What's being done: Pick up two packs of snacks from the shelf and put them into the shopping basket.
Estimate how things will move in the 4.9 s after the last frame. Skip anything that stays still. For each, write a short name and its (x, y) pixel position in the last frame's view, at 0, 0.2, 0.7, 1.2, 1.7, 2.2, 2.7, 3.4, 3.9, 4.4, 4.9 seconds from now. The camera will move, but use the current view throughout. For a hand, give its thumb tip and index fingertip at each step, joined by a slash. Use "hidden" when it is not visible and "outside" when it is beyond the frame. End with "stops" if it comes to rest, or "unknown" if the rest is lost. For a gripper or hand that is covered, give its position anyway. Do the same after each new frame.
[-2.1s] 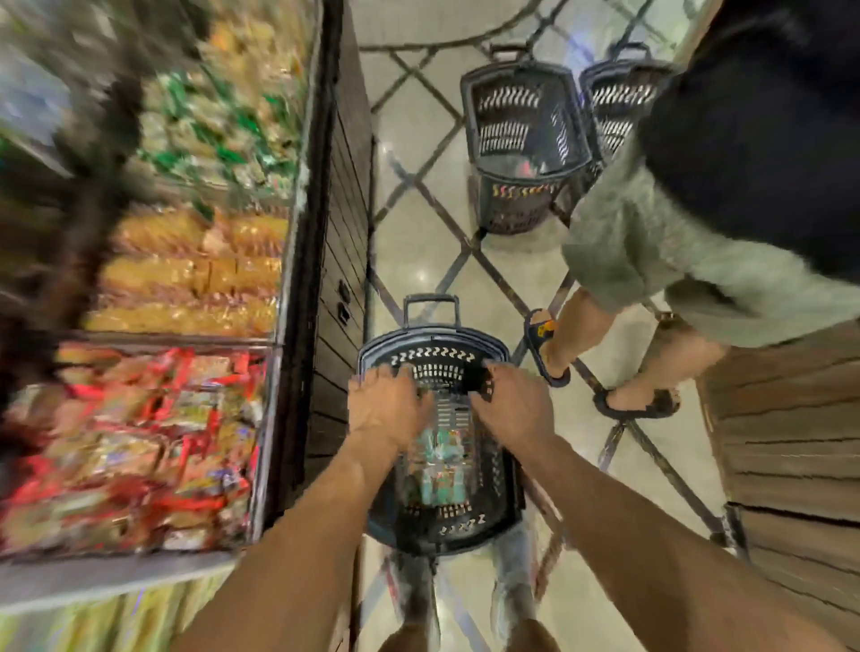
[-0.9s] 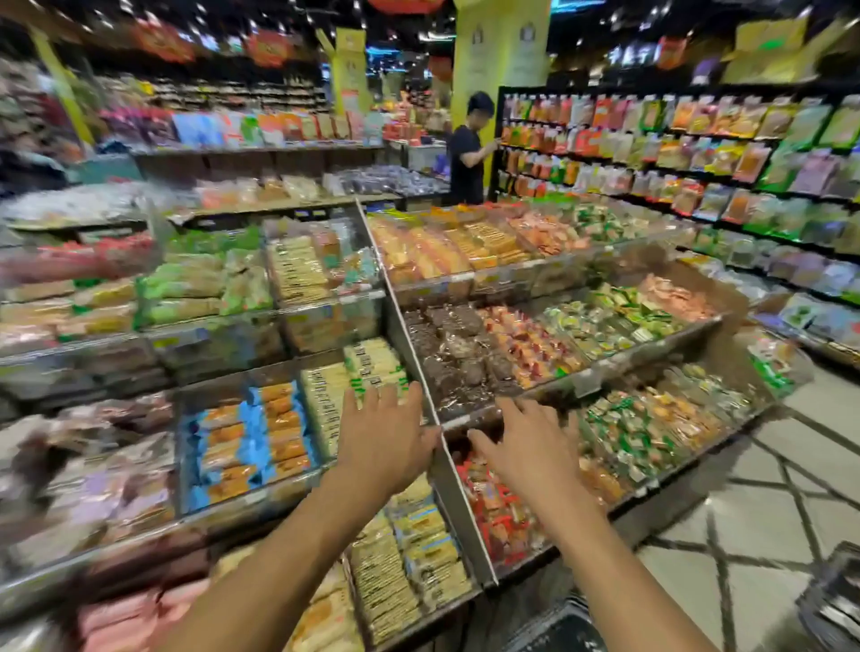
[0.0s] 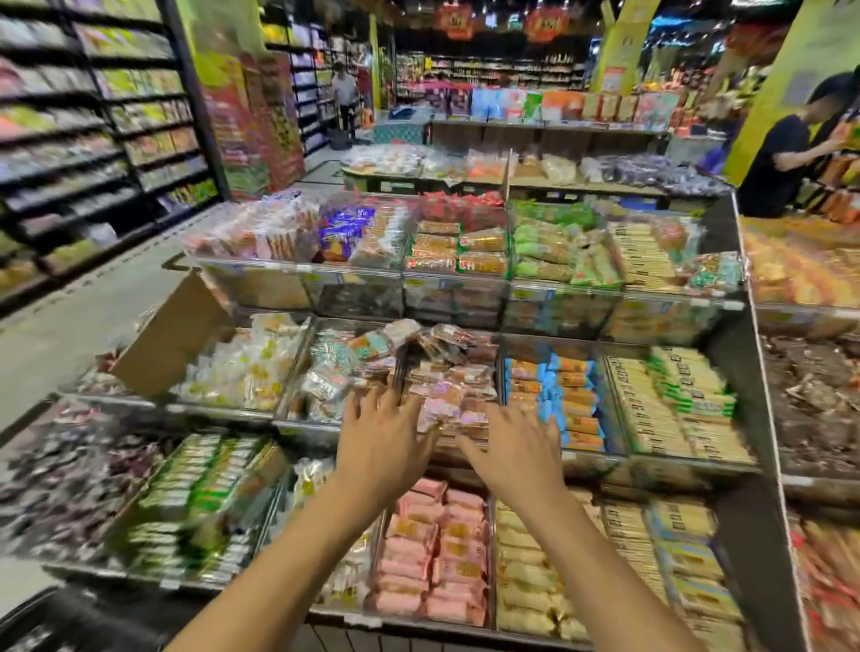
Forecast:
purple-label snack packs: (457, 341) (457, 341) (457, 341) (457, 341) (454, 341) (433, 347) (410, 354) (383, 360) (372, 361) (372, 363) (378, 365)
purple-label snack packs: (443, 402) (443, 402) (443, 402) (443, 402) (443, 402) (443, 402) (443, 402) (444, 386) (429, 386) (437, 389) (435, 395)
left hand: (437, 430)/(415, 401) (422, 417)/(405, 387) (415, 384)/(403, 369) (390, 362)/(387, 350) (394, 353)/(392, 341) (420, 317)/(431, 346) (395, 341)/(403, 347) (380, 339)/(380, 353) (368, 344)/(365, 353) (369, 348)/(366, 351) (377, 345)/(373, 354)
right hand: (457, 431)/(481, 412) (441, 420)/(464, 395) (440, 380)/(459, 361) (455, 327)/(484, 335) (452, 337)/(462, 324) (445, 361)/(440, 333) (436, 387)/(459, 368) (435, 379)/(456, 366) (421, 380)/(442, 377) (429, 374)/(449, 377) (428, 382)/(453, 377)

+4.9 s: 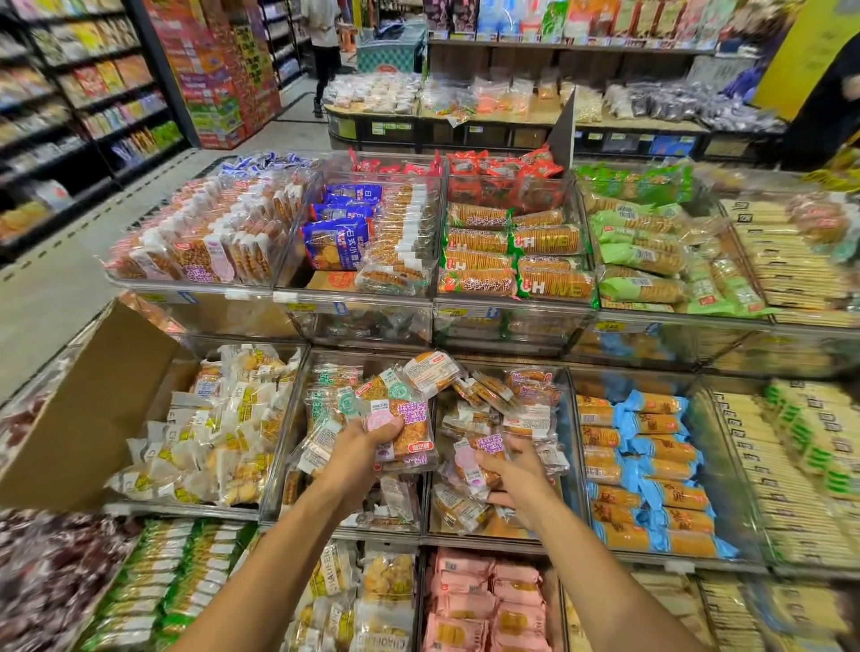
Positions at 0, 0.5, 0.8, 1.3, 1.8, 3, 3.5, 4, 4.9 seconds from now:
purple-label snack packs: (402, 433) (418, 447) (417, 451) (285, 534) outside outside outside outside outside
purple-label snack packs: (480, 460) (505, 460) (499, 451) (380, 479) outside outside outside outside outside
left hand: (403, 422)/(396, 423) (421, 434)/(418, 443) (419, 441)/(413, 448) (282, 528)/(285, 519) outside outside outside outside outside
right hand: (475, 456)/(503, 435) (502, 456)/(491, 456) (495, 442)/(513, 430) (375, 473)/(380, 463) outside/(93, 631) outside outside outside outside

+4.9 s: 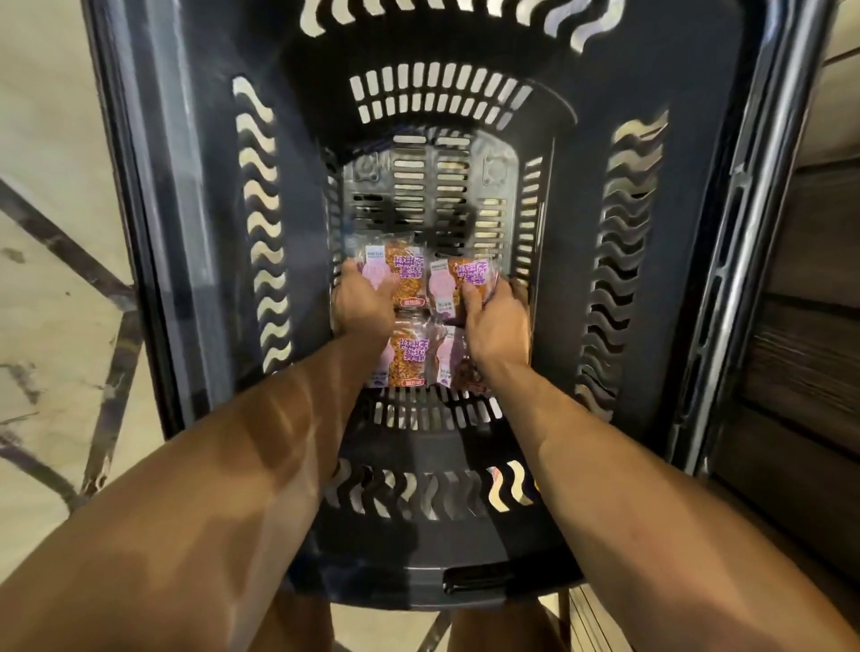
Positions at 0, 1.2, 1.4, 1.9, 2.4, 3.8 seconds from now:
purple-label snack packs: (461, 285) (614, 629) (614, 629) hidden hidden hidden

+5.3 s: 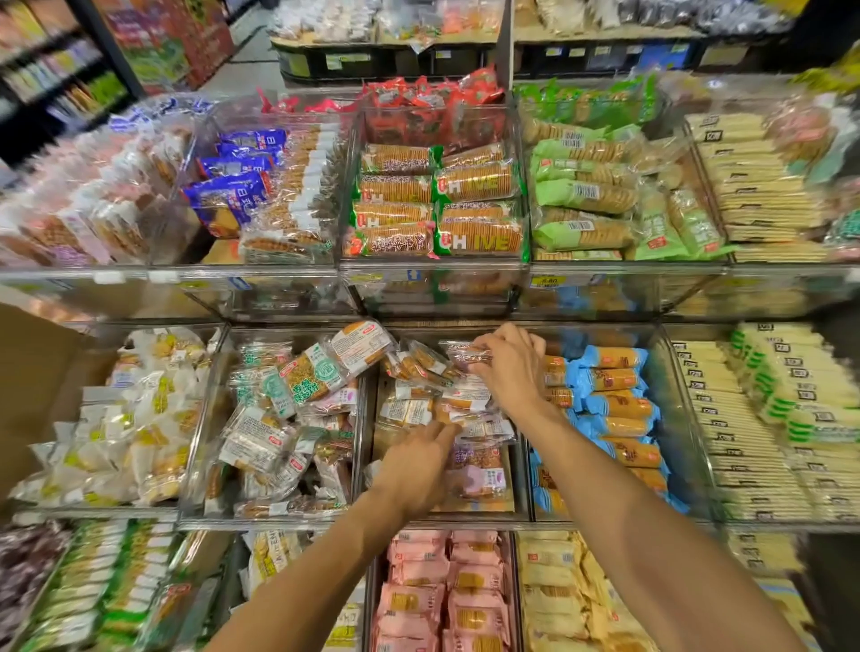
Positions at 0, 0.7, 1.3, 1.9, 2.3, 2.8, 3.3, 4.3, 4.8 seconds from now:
purple-label snack packs: (476, 472) (470, 469) (422, 444) (377, 478) (404, 463) (405, 464) (285, 526) outside outside
purple-label snack packs: (468, 355) (508, 349) (502, 397) (484, 444) (500, 447) (495, 455) (364, 502) outside outside
left hand: (470, 478)/(458, 426) (473, 487)/(448, 445) (421, 453)/(418, 453) (369, 487)/(374, 493) (397, 472)/(363, 493) (408, 479)/(387, 471) (279, 542)/(282, 533) outside outside
right hand: (470, 368)/(478, 344) (509, 350)/(526, 335) (509, 378)/(521, 378) (495, 426)/(492, 422) (510, 432)/(509, 425) (509, 437)/(511, 425) (375, 476)/(394, 439) outside outside

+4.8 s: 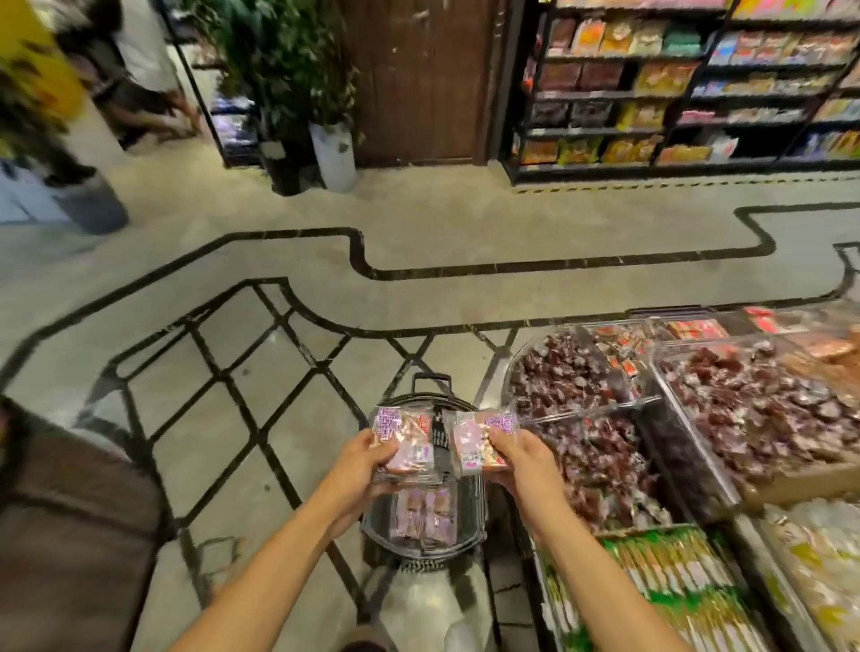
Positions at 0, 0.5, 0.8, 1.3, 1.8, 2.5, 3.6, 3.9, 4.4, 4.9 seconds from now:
purple-label snack packs: (404, 441) (378, 412) (388, 441) (406, 497) (406, 528) (406, 527) (403, 431) hidden hidden hidden
purple-label snack packs: (482, 441) (444, 427) (442, 456) (441, 489) (435, 532) (437, 534) (426, 434) hidden hidden hidden
left hand: (399, 442)/(401, 433) (375, 412)/(375, 410) (387, 435)/(380, 436) (404, 483)/(397, 483) (402, 517)/(395, 514) (404, 516)/(398, 515) (405, 313)/(391, 301) (458, 239)/(447, 217) (641, 297)/(642, 269) outside
right hand: (489, 431)/(485, 436) (444, 423)/(445, 433) (440, 445)/(444, 455) (435, 470)/(439, 479) (432, 518)/(440, 517) (437, 516)/(452, 521) (438, 315)/(454, 300) (487, 251)/(507, 235) (692, 333)/(748, 328) outside

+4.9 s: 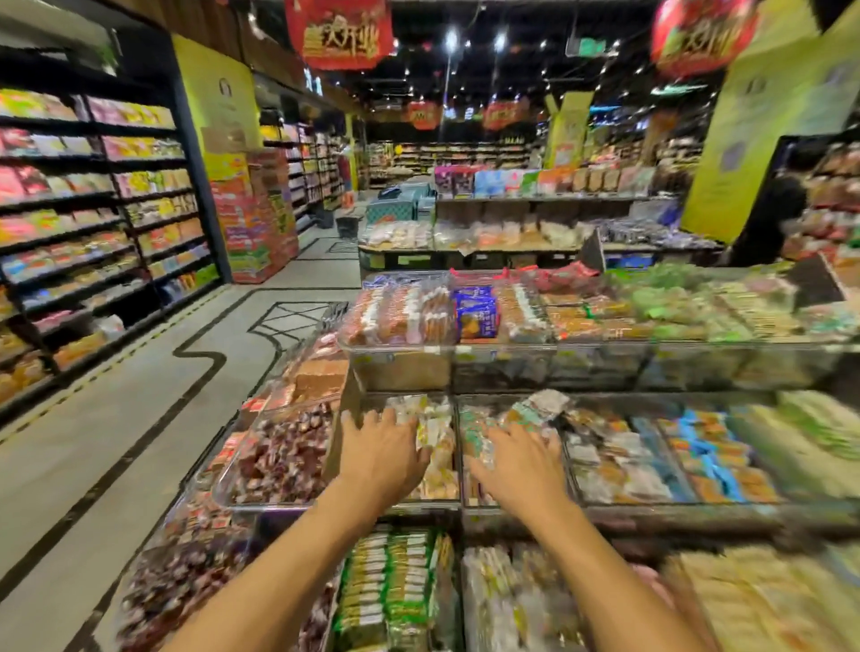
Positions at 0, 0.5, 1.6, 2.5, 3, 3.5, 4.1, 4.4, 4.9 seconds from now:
green-label snack packs: hidden (583, 420) (583, 420) (587, 434) (567, 429) (545, 439) (544, 438) (556, 437) (560, 434)
left hand: (431, 444)/(414, 423) (584, 453)/(563, 428) (575, 436)/(560, 426) (581, 402)/(583, 419) (573, 417)/(556, 423) (543, 426)/(542, 433) (546, 426)/(543, 434) (556, 422)/(552, 430) (559, 427)/(555, 426)
right hand: (465, 450)/(483, 428) (615, 459)/(628, 448) (599, 432)/(608, 409) (611, 447)/(604, 425) (599, 441)/(600, 413) (581, 448)/(581, 414) (591, 408)/(595, 406) (603, 420)/(624, 417) (604, 431)/(625, 425)

